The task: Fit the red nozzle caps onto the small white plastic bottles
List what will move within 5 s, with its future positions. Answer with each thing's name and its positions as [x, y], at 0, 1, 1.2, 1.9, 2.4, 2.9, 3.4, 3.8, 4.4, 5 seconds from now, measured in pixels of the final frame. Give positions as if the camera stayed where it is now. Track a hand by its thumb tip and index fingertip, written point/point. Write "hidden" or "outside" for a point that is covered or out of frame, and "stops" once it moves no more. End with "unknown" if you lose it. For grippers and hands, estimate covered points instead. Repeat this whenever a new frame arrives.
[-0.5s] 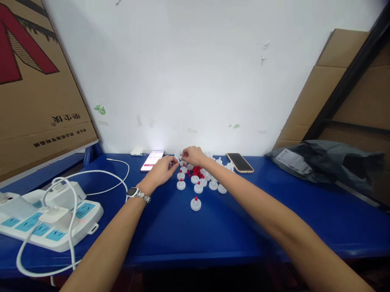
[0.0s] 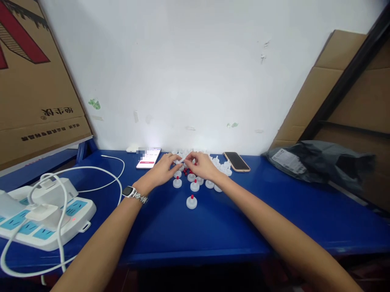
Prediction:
white plastic spout lid: [180, 162] [188, 162] [189, 162] [188, 165] [185, 179] stops
white plastic spout lid: hidden hidden hidden hidden hidden [181, 155] [175, 160] [176, 160] [186, 163] [187, 163]
left hand: [183, 164]/[183, 162] [192, 165]/[190, 165] [192, 164]/[191, 164] [182, 153]/[184, 155] [168, 160]/[170, 162] [177, 162]/[176, 158] [181, 160]/[179, 164] [180, 165]/[179, 164] [189, 166]/[190, 163] [190, 168]/[190, 160]
right hand: [185, 163]/[185, 165] [192, 157]/[195, 156] [192, 157]/[197, 158] [191, 162]/[196, 162] [186, 160]/[186, 161] [185, 153]/[183, 154] [188, 169]/[186, 170] [184, 171]/[186, 171] [190, 156]/[191, 158] [191, 154]/[195, 159]

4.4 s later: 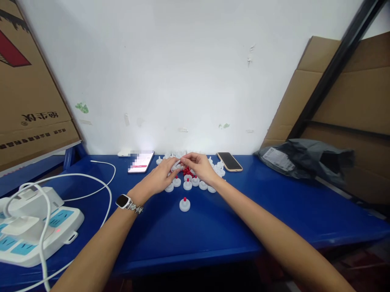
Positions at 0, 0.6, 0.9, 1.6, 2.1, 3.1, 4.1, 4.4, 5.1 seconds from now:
white plastic spout lid: hidden hidden hidden [165, 162] [164, 162] [171, 165] [179, 165] [181, 165] [180, 174]
left hand: [181, 169]/[182, 165] [182, 171]/[182, 163] [182, 170]/[182, 165] [164, 162]/[165, 162] [159, 166]/[162, 168] [176, 166]/[175, 169] [183, 167]/[181, 170] [185, 167]/[185, 166] [178, 177]/[177, 179]
right hand: [181, 159]/[182, 161] [182, 157]/[186, 161] [178, 158]/[185, 162] [177, 155]/[178, 156] [166, 158]/[169, 157] [184, 173]/[185, 173] [183, 159]/[185, 164] [185, 157]/[189, 166] [181, 169]/[183, 172]

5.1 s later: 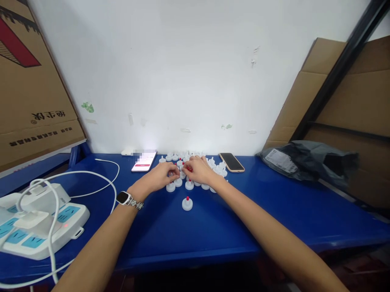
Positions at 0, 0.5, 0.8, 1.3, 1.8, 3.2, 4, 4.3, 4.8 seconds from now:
white plastic spout lid with red cap: [187, 204] [186, 201] [196, 188] stops
white plastic spout lid: hidden hidden hidden [194, 162] [182, 165] [185, 163] [184, 166] stops
left hand: [181, 176]/[179, 178] [178, 176]/[177, 177] [179, 175]/[178, 177] [186, 170]/[184, 170] [185, 168]/[184, 162] [187, 169]/[183, 172] [185, 169]/[184, 173] [187, 169]/[185, 172] [190, 169]/[187, 172]
right hand: [183, 168]/[186, 171] [187, 197]/[188, 197] [194, 181]/[196, 180] [197, 159]/[196, 160] [186, 164]/[186, 164] [189, 155]/[191, 161] [186, 162]/[185, 164] [186, 163]/[187, 167] [189, 158]/[189, 162]

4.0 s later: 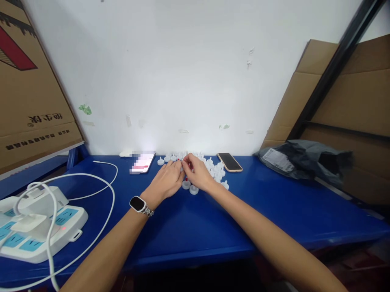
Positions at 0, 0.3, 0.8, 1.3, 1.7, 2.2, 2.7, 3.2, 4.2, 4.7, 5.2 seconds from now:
white plastic spout lid: [182, 167] [182, 168] [184, 167] [182, 168] [183, 169] [183, 169] [183, 170] [183, 169] [184, 166] [184, 167] [174, 170]
left hand: [183, 170]/[182, 174] [185, 170]/[183, 173] [188, 170]/[185, 172] [185, 170]/[183, 173] [186, 170]/[183, 173] [185, 171]/[182, 172] [186, 171]/[183, 174] [184, 172]/[182, 172] [187, 170]/[183, 172] [187, 169]/[184, 171] [171, 166]/[170, 168]
right hand: [183, 163]/[183, 165] [184, 164]/[185, 168] [187, 159]/[187, 162] [184, 163]/[184, 165] [184, 162]/[185, 164] [183, 162]/[185, 164] [183, 163]/[184, 163] [184, 166]/[181, 166] [187, 157]/[190, 160] [186, 158]/[190, 166] [183, 153]/[181, 154]

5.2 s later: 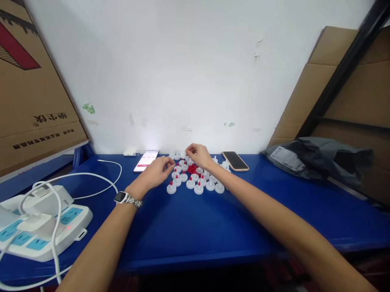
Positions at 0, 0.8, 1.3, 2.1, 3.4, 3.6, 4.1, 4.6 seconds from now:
white plastic spout lid: hidden [171, 158] [177, 163] [183, 164] [187, 166] [184, 168] hidden hidden
left hand: [175, 165]/[174, 167] [164, 174]/[168, 175] [182, 164]/[181, 158] [185, 168]/[185, 166] [192, 170]/[190, 151] [174, 157]/[174, 148] [164, 170]/[170, 166] [163, 167]/[162, 164]
right hand: [187, 151]/[186, 152] [170, 154]/[171, 154] [180, 154]/[179, 159] [189, 161]/[191, 163] [186, 158]/[194, 161] [186, 148]/[192, 152] [170, 162]/[170, 162] [163, 156]/[165, 156]

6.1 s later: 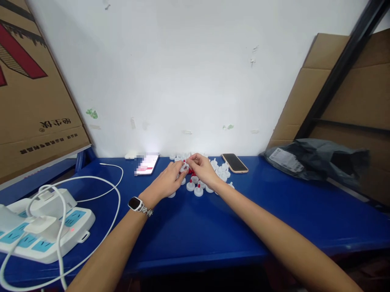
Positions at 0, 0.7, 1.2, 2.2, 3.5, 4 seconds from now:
white plastic spout lid: [184, 167] [186, 167] [186, 176] hidden hidden hidden
white plastic spout lid: hidden hidden hidden [186, 160] [184, 168] [188, 169]
left hand: [188, 170]/[185, 173] [190, 170]/[188, 165] [181, 177]/[182, 179] [185, 168]/[183, 159] [187, 172]/[187, 168] [193, 173]/[190, 175]
right hand: [186, 160]/[188, 162] [188, 158]/[192, 167] [189, 173]/[190, 175] [187, 155]/[188, 157] [191, 165]/[192, 163] [191, 161]/[196, 168]

